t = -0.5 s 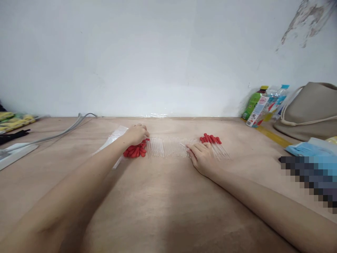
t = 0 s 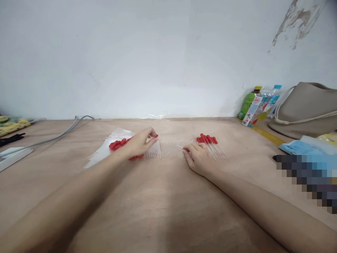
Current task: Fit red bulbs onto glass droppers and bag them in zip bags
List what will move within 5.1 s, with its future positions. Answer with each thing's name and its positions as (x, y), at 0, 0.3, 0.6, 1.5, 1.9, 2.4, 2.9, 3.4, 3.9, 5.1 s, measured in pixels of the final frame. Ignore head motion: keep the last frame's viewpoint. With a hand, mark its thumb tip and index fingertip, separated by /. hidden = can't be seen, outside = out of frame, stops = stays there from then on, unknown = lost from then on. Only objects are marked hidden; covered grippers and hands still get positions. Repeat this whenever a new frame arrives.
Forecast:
red rubber bulb: (155, 136) (167, 154) (166, 155) (168, 161) (169, 163) (176, 145) (206, 134) stops
clear glass dropper tube: (184, 148) (181, 152) (178, 156) (178, 161) (178, 163) (187, 150) (211, 144) hidden hidden hidden
clear glass dropper tube: hidden hidden hidden hidden hidden hidden hidden hidden (190, 146) (179, 153)
left hand: (156, 139)/(155, 137) (171, 158)/(170, 154) (170, 156)/(171, 155) (172, 163)/(172, 163) (172, 164)/(174, 164) (168, 159)/(169, 148) (167, 160)/(169, 155) (166, 157)/(167, 155) (136, 134)/(137, 134) (167, 155)/(172, 152)
right hand: (185, 151)/(184, 152) (185, 155)/(182, 154) (182, 159)/(180, 158) (181, 161)/(178, 162) (179, 162)/(180, 167) (187, 150)/(187, 154) (208, 141)/(211, 143) (200, 147)/(202, 153) (193, 146)/(195, 148) (183, 155)/(182, 156)

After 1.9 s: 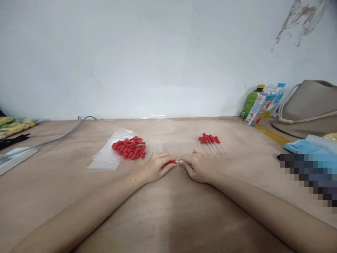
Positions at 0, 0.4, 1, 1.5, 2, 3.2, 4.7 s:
red rubber bulb: (171, 162) (178, 144) (208, 134) stops
clear glass dropper tube: (180, 162) (189, 149) (214, 144) hidden hidden hidden hidden
red rubber bulb: hidden hidden hidden hidden hidden (169, 153) (170, 162)
clear glass dropper tube: hidden hidden hidden hidden (192, 145) (181, 153) (180, 162)
left hand: (174, 164)/(177, 163) (170, 159)/(171, 148) (169, 159)/(172, 155) (168, 157)/(169, 155) (138, 134)/(139, 134) (169, 155)/(174, 152) (174, 164)/(175, 163)
right hand: (181, 162)/(182, 167) (189, 150)/(190, 154) (210, 141)/(213, 142) (202, 147)/(205, 152) (195, 146)/(198, 147) (186, 155)/(184, 155) (181, 161)/(182, 165)

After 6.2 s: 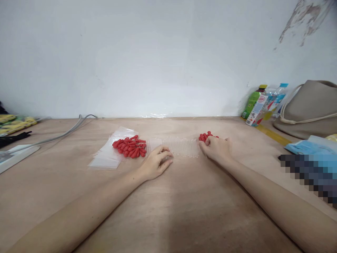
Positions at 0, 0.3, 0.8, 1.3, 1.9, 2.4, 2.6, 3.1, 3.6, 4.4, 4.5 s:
red rubber bulb: hidden hidden hidden hidden (168, 150) (169, 154) (169, 153) (169, 160) (169, 162) (176, 148) (194, 131)
clear glass dropper tube: hidden hidden (196, 142) (189, 146) (183, 148) (181, 153) (180, 155) (180, 160) (180, 162) (188, 152) (203, 140)
left hand: (171, 162)/(174, 158) (171, 160)/(174, 158) (146, 133)/(144, 135) (138, 137)/(138, 135) (169, 152)/(166, 149) (172, 158)/(166, 156) (172, 157)/(172, 152) (172, 161)/(175, 161) (173, 165)/(175, 163) (170, 160)/(172, 149) (169, 160)/(172, 150)
right hand: (202, 142)/(207, 149) (199, 145)/(202, 152) (199, 145)/(201, 151) (192, 148)/(190, 149) (191, 152)/(184, 149) (186, 156)/(184, 155) (185, 157)/(183, 158) (184, 160)/(181, 162) (183, 161)/(181, 164) (187, 151)/(187, 155) (201, 139)/(201, 145)

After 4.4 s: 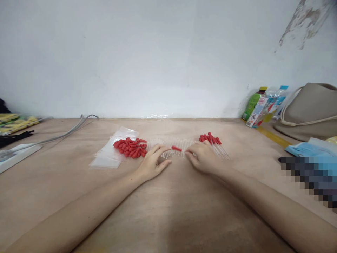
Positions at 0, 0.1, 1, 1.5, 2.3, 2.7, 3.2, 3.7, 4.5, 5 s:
red rubber bulb: (176, 148) (195, 132) (198, 140) stops
clear glass dropper tube: (188, 153) (204, 141) hidden hidden hidden hidden hidden hidden hidden hidden
red rubber bulb: hidden hidden hidden hidden (145, 131) (166, 153) (168, 156) (169, 160) (169, 162) (202, 129)
clear glass dropper tube: hidden hidden hidden hidden (196, 142) (183, 151) (180, 157) (180, 161) (179, 162) (209, 140)
left hand: (170, 160)/(173, 150) (169, 161)/(172, 150) (170, 162)/(174, 156) (153, 135)/(154, 136) (147, 132)/(146, 133) (168, 155)/(169, 150) (170, 157)/(172, 157) (172, 162)/(174, 163) (174, 165)/(174, 163) (168, 162)/(171, 153)
right hand: (187, 152)/(187, 156) (201, 140)/(201, 146) (199, 143)/(203, 150) (200, 147)/(201, 149) (195, 144)/(194, 143) (187, 154)/(184, 154) (184, 159)/(181, 159) (183, 160)/(181, 161) (178, 161)/(180, 168) (206, 137)/(207, 141)

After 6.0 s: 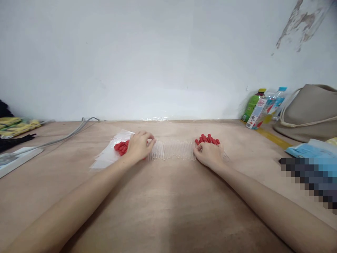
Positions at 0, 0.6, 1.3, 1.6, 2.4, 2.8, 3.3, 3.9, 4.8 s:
red rubber bulb: hidden (143, 139) (167, 156) (169, 156) (170, 162) (170, 164) (170, 165) (195, 136) (198, 140)
clear glass dropper tube: hidden (194, 144) (183, 154) (181, 156) (181, 162) (181, 164) (180, 165) (203, 146) hidden
left hand: (155, 140)/(153, 141) (146, 137)/(145, 137) (171, 157)/(167, 156) (172, 158)/(171, 154) (174, 164)/(174, 164) (174, 166)/(175, 165) (174, 167)/(176, 165) (170, 161)/(172, 150) (170, 163)/(173, 157)
right hand: (196, 147)/(199, 154) (198, 147)/(200, 149) (188, 156)/(185, 156) (186, 158)/(183, 158) (186, 162)/(182, 163) (185, 164)/(183, 166) (180, 164)/(182, 169) (198, 144)/(197, 146) (198, 146)/(205, 157)

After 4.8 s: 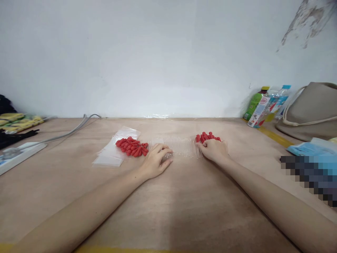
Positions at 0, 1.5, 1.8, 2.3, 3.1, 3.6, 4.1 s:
red rubber bulb: hidden (145, 133) (144, 142) (152, 146) (168, 153) (171, 161) (170, 162)
clear glass dropper tube: hidden (193, 145) (192, 146) (190, 145) (181, 155) (182, 160) (180, 162)
left hand: (171, 160)/(173, 154) (143, 129)/(144, 132) (141, 141)/(144, 143) (149, 138)/(149, 137) (172, 154)/(172, 154) (173, 161)/(175, 163) (175, 165)/(175, 163)
right hand: (198, 143)/(206, 154) (195, 146)/(195, 149) (195, 147)/(195, 150) (194, 147)/(192, 147) (186, 157)/(184, 158) (186, 160)/(184, 162) (183, 160)/(185, 166)

